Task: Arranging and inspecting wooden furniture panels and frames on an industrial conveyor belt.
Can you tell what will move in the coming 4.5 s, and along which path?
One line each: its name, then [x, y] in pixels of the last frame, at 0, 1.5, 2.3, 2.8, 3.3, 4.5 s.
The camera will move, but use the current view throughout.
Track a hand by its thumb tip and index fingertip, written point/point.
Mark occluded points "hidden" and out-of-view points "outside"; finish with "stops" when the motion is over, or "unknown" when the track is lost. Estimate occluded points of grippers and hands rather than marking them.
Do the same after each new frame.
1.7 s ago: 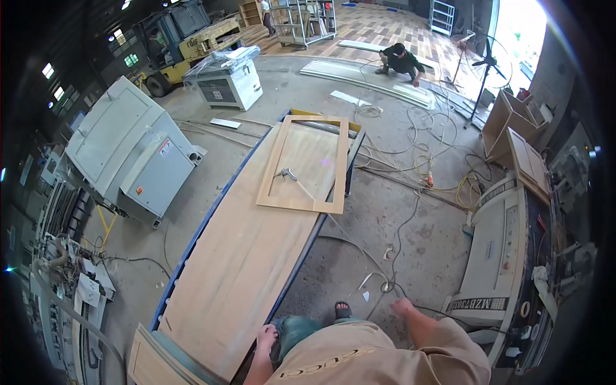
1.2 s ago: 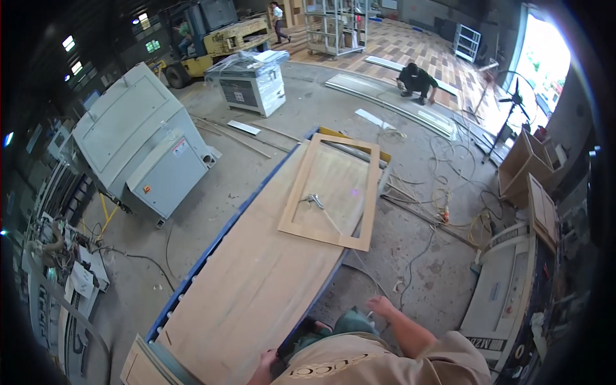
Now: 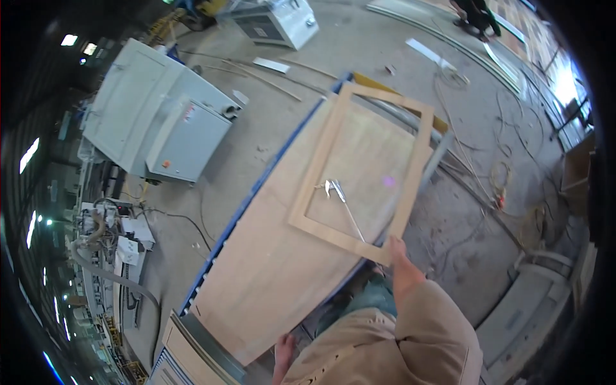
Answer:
open rectangular wooden frame: [366, 168] [220, 293] outside hidden outside outside
left hand: [291, 337]/[292, 335] [264, 379]/[260, 357] outside outside outside outside
right hand: [390, 235]/[390, 240] [292, 259]/[284, 231] outside outside outside outside

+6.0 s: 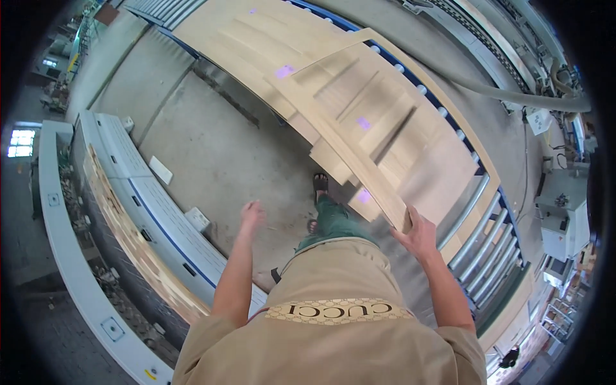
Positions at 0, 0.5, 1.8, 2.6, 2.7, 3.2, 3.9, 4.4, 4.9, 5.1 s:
open rectangular wooden frame: [385, 130] [288, 63] [280, 56] stops
left hand: [258, 201]/[259, 202] [211, 209]/[213, 214] unknown
right hand: [393, 231]/[408, 206] [274, 120]/[289, 105] [290, 230]/[296, 239] [373, 244]/[374, 247] [382, 224]/[384, 229] [404, 159]/[419, 168] stops

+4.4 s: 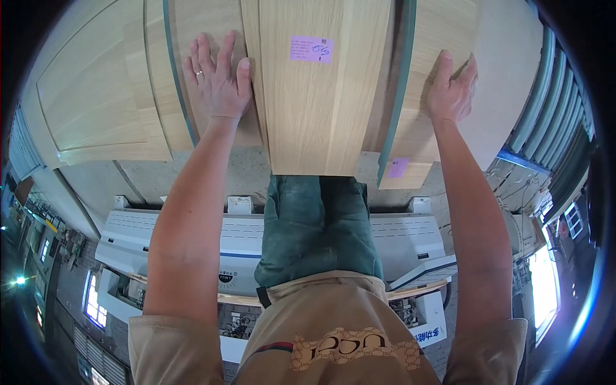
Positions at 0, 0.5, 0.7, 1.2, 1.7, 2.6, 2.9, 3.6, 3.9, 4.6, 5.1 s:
right hand: [445, 52]/[474, 56] [443, 52]/[473, 56] [443, 52]/[473, 56] [443, 53]/[473, 56] [443, 50]/[474, 51] [445, 51]/[474, 56] [447, 50]/[475, 54] [455, 56]/[472, 53] [450, 77]/[464, 70] stops

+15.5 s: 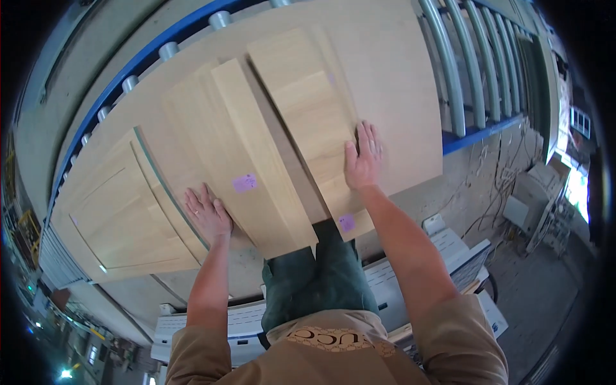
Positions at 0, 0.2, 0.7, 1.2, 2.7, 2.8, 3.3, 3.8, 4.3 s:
stack of narrow wooden panels: [313, 125] [313, 125] [308, 130] [310, 136] [358, 194] [361, 188] [339, 118] [340, 126] [340, 126]
left hand: [219, 199]/[203, 184] [203, 192]/[192, 179] [313, 159]/[292, 160] [301, 171]/[299, 170] [360, 241]/[349, 237] [359, 235]/[349, 230] [334, 161]/[312, 155] [288, 161]/[259, 147] [284, 163]/[257, 149]
right hand: [351, 142]/[363, 122] [348, 142]/[363, 123] [337, 152]/[356, 137] [320, 166]/[338, 146] [378, 246]/[385, 220] [378, 239]/[385, 214] [366, 152]/[377, 135] [404, 117]/[418, 100] [402, 120]/[416, 103]

